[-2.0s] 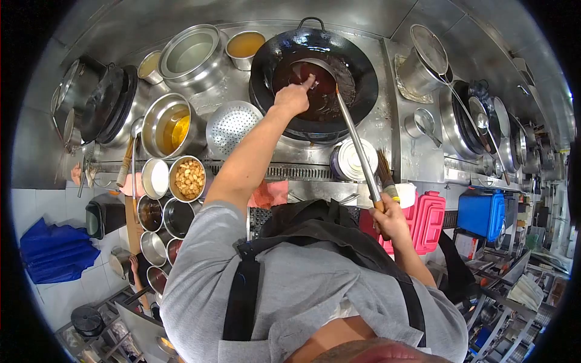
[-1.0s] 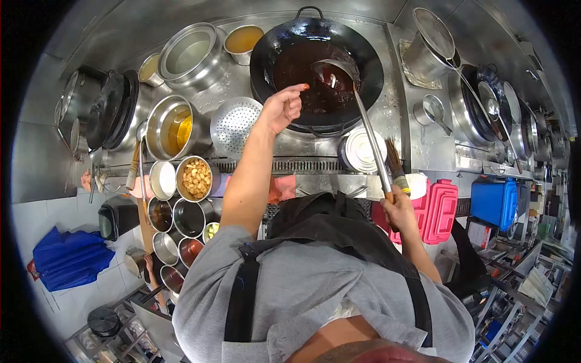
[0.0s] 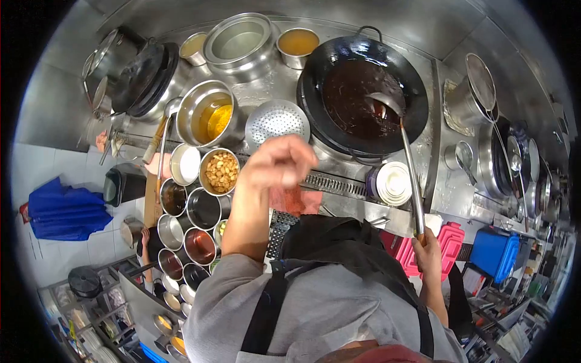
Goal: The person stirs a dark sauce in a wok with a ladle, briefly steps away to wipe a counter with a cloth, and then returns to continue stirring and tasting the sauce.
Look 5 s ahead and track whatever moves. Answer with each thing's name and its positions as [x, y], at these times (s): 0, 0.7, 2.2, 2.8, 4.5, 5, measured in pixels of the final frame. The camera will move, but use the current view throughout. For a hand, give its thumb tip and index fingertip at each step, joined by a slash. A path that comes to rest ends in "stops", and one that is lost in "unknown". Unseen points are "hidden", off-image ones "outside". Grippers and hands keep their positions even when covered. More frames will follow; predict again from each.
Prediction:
long steel ladle with wooden grip: [408, 154] [394, 118] [417, 153] [411, 116] [393, 138] [434, 151]
left hand: [298, 179]/[314, 164] [311, 166]/[311, 156] [313, 191]/[319, 172] [316, 216]/[313, 196] [298, 259]/[298, 260] [296, 260]/[297, 262]
right hand: [413, 237]/[417, 233] [406, 175]/[411, 156] [435, 222]/[441, 200] [422, 167]/[426, 150] [412, 185]/[413, 167] [451, 199]/[453, 180]

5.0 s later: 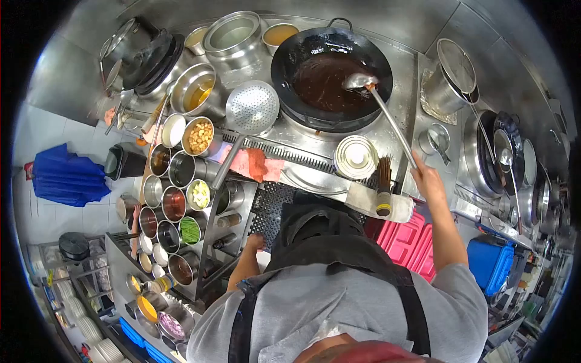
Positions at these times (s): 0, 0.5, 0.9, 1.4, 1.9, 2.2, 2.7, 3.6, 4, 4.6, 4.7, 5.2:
long steel ladle with wooden grip: [389, 118] [359, 104] [383, 129] [360, 97] [367, 135] [349, 101] [390, 127] [387, 102] [359, 123] [342, 105] [341, 115] [337, 180]
left hand: [264, 236]/[265, 238] [266, 215]/[266, 215] [264, 232]/[264, 234] [263, 213]/[266, 210] [261, 237]/[262, 239] [263, 217]/[264, 214] [262, 231]/[262, 234] [255, 226]/[256, 229] [261, 217]/[260, 216] [251, 263]/[253, 264] [270, 285]/[274, 287] [252, 347]/[246, 348]
right hand: [412, 169]/[413, 148] [373, 146]/[375, 128] [408, 185]/[409, 163] [376, 139]/[378, 121] [394, 191]/[396, 169] [369, 147]/[370, 128] [420, 179]/[421, 157] [408, 150]/[412, 131] [391, 183]/[393, 164] [360, 137]/[363, 121] [357, 137]/[362, 121] [287, 216]/[279, 207]

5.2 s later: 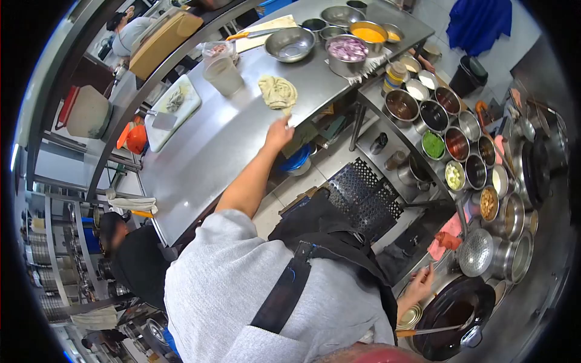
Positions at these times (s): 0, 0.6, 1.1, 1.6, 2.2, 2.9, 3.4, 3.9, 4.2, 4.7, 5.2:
left hand: [290, 127]/[289, 116] [272, 101]/[273, 101] [256, 95]/[253, 82] [118, 79]/[113, 76] [129, 87]/[124, 92] [129, 86]/[125, 92] [130, 86]/[125, 92] [131, 86]/[125, 91] [131, 85]/[127, 90] [130, 85]/[125, 91] [245, 65]/[247, 56]
right hand: [423, 266]/[430, 261] [367, 224]/[372, 220] [371, 238]/[373, 240] [365, 187]/[367, 188] [361, 194]/[365, 193] [351, 185]/[354, 183] [356, 190]/[361, 188] outside unknown

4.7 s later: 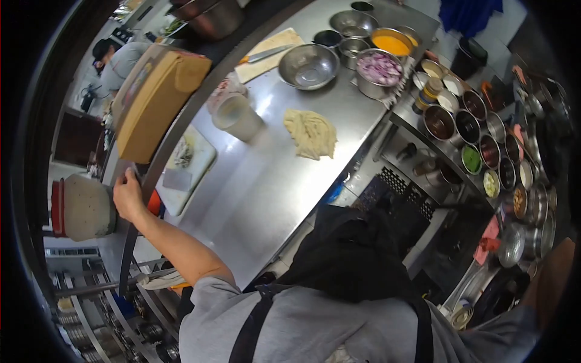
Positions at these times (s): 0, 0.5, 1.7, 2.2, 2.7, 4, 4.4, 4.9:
long steel ladle with wooden grip: hidden [488, 322] [488, 322] [487, 322] [490, 319] [494, 317] [491, 338] [489, 331]
left hand: [128, 167]/[123, 173] [306, 133]/[307, 121] [410, 192]/[407, 188] [422, 179]/[417, 177] [483, 207]/[473, 209] [498, 132]/[497, 128] [534, 215]/[536, 212] [502, 307]/[502, 307]

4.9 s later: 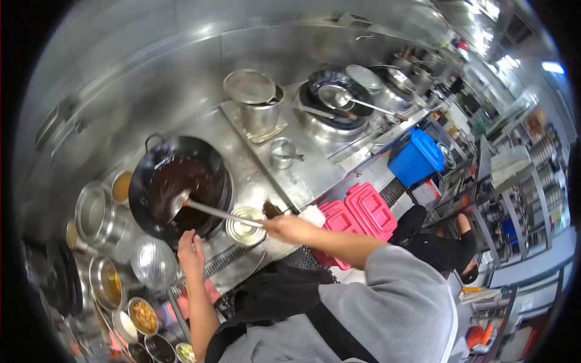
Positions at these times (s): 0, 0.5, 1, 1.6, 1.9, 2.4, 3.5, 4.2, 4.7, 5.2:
long steel ladle with wooden grip: [221, 213] [231, 179] [200, 203] [235, 196] [208, 208] [226, 183] [233, 205] [224, 180] [212, 210] [224, 179]
left hand: [195, 237]/[193, 231] [208, 222]/[205, 231] [210, 223]/[207, 231] [205, 224]/[203, 233] [206, 223]/[204, 232] [204, 225]/[202, 234] [206, 223]/[204, 232] [205, 223]/[203, 232] [209, 220]/[208, 229] [204, 222]/[203, 231]
right hand: [269, 230]/[258, 219] [279, 197]/[269, 186] [246, 220]/[237, 209] [291, 207]/[281, 195] [256, 226]/[246, 213] [281, 202]/[274, 190] [292, 218]/[282, 206] [269, 197]/[262, 185] [266, 229]/[255, 215] [270, 194]/[264, 182]

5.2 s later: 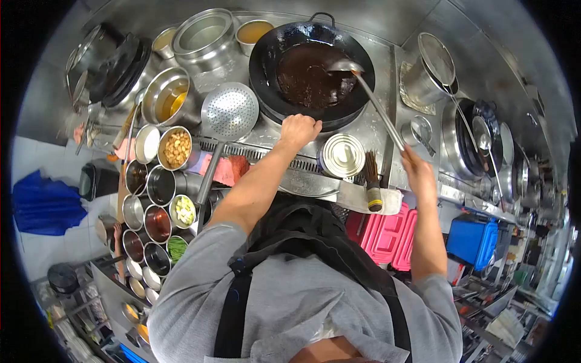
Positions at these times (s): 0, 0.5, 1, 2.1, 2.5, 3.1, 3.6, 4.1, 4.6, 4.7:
long steel ladle with wooden grip: [378, 106] [341, 118] [373, 100] [379, 110] [342, 122] [359, 102] [333, 121] [376, 91] [367, 124] [373, 124]
right hand: [404, 158]/[406, 143] [374, 175]/[376, 158] [398, 155]/[401, 141] [411, 168]/[413, 152] [376, 180]/[378, 162] [368, 145]/[373, 130] [354, 169]/[354, 147] [402, 171]/[407, 137] [377, 194]/[386, 169] [381, 195]/[390, 171]

